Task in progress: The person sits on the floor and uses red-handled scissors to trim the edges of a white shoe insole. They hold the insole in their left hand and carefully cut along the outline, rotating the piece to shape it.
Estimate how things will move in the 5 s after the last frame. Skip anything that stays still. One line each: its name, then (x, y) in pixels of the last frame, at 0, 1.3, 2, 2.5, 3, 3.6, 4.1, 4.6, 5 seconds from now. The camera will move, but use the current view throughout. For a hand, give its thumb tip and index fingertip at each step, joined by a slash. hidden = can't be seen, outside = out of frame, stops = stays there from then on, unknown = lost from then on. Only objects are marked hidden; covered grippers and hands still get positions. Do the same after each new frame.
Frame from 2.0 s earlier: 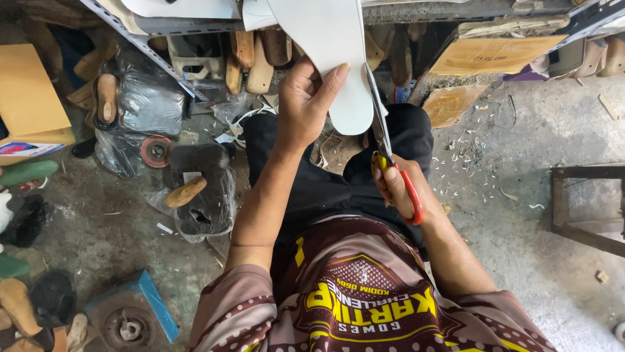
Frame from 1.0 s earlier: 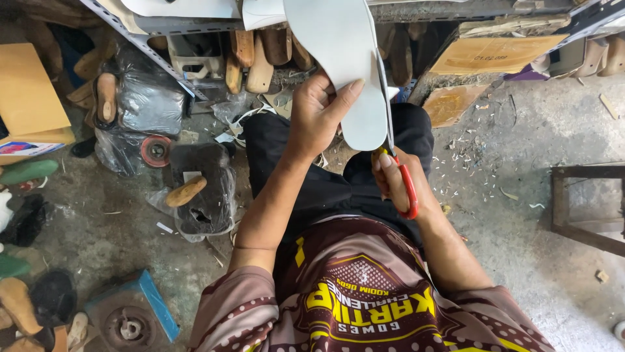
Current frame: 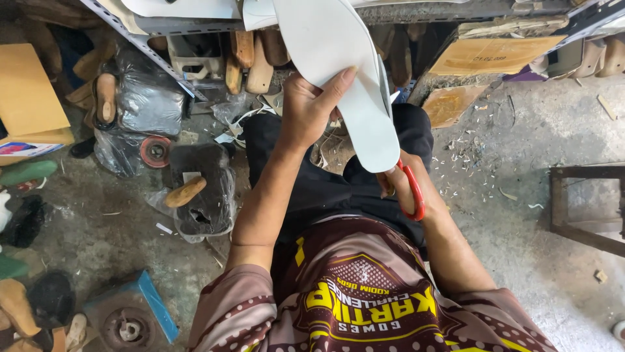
white shoe insole: (347, 73) (355, 91) (346, 91) (358, 98) (358, 100) (359, 103) (361, 109) (358, 113) (359, 116)
red-handled scissors: (398, 154) (400, 146) (408, 139) (394, 141) (393, 143) (395, 143) (397, 142) stops
left hand: (351, 76)/(354, 82) (365, 89)/(365, 98) (353, 68)/(351, 60) (366, 72)/(364, 60) (363, 82)/(363, 70) (367, 87)/(366, 73) (374, 95)/(374, 81) (371, 100)/(372, 86) (376, 106)/(376, 94)
right hand: (382, 159)/(388, 191) (389, 161)/(389, 178) (392, 156)/(381, 158) (377, 160)/(378, 166) (379, 160)/(384, 170) (386, 159)/(388, 170) (389, 156)/(384, 173) (390, 158)/(382, 170) (393, 154)/(383, 166)

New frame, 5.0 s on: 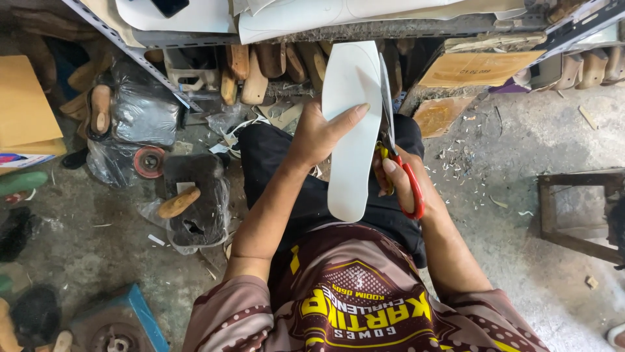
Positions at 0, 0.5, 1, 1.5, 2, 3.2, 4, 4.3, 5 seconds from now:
white shoe insole: (352, 125) (349, 123) (356, 128) (353, 131) (348, 141) (333, 151) (334, 129) (328, 115) (316, 105)
left hand: (368, 116)/(367, 104) (361, 113)/(359, 113) (358, 86)/(357, 94) (357, 91)/(353, 98) (368, 101)/(363, 112) (362, 116)/(358, 123) (327, 98)/(341, 78) (361, 133)/(363, 119) (367, 96)/(370, 92)
right hand: (384, 162)/(375, 173) (385, 158)/(382, 182) (388, 170)/(367, 171) (392, 165)/(374, 176) (392, 170)/(372, 166) (395, 173)/(380, 178) (395, 159)/(370, 171) (389, 160)/(367, 169) (385, 167)/(366, 162)

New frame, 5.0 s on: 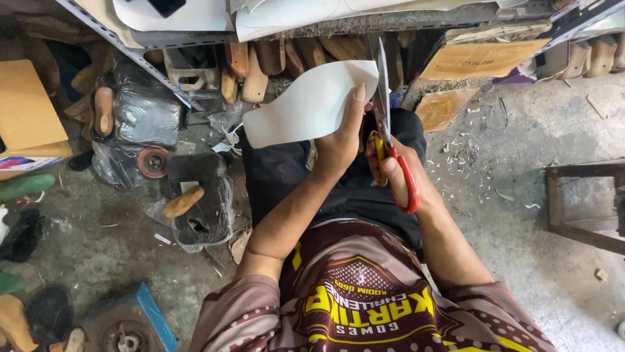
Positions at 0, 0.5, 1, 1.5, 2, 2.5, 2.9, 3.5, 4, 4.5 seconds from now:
white shoe insole: (312, 102) (317, 107) (313, 103) (307, 96) (304, 92) (297, 84) (293, 79) (284, 73) (286, 71) (323, 89)
red-handled scissors: (386, 138) (389, 137) (394, 139) (397, 139) (398, 140) (400, 143) (401, 145) (400, 148) (405, 141) (413, 112)
left hand: (364, 92)/(367, 88) (370, 100)/(366, 86) (367, 94)/(375, 97) (372, 100)/(377, 100) (365, 100)/(376, 104) (362, 101)/(372, 99) (353, 107)/(362, 100) (353, 109)/(354, 94) (345, 111)/(352, 119) (361, 126)/(355, 115)
right hand: (383, 163)/(366, 158) (389, 157)/(370, 158) (393, 158)/(376, 164) (396, 164)/(378, 163) (400, 161)/(384, 168) (401, 163)/(397, 178) (402, 165)/(398, 180) (400, 167)/(400, 183) (402, 165)/(400, 178) (377, 126)/(382, 148)

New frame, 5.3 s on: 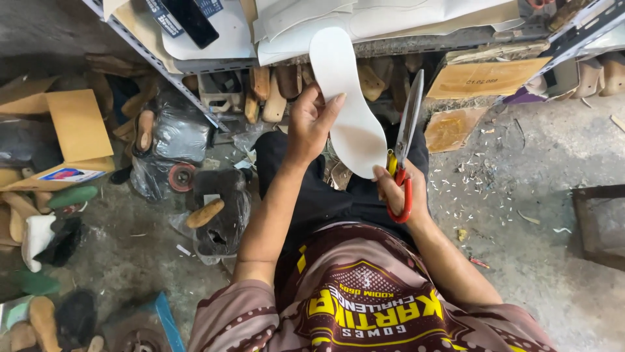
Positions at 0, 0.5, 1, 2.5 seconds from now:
white shoe insole: (349, 106) (347, 119) (354, 127) (345, 129)
red-handled scissors: (401, 159) (389, 172) (390, 138) (379, 135)
left hand: (345, 93)/(342, 91) (335, 79)/(338, 73) (356, 94)/(354, 92) (342, 105)/(337, 89)
right hand: (377, 168)/(379, 182) (368, 180)/(386, 193) (385, 150)/(371, 158) (374, 148)/(357, 158)

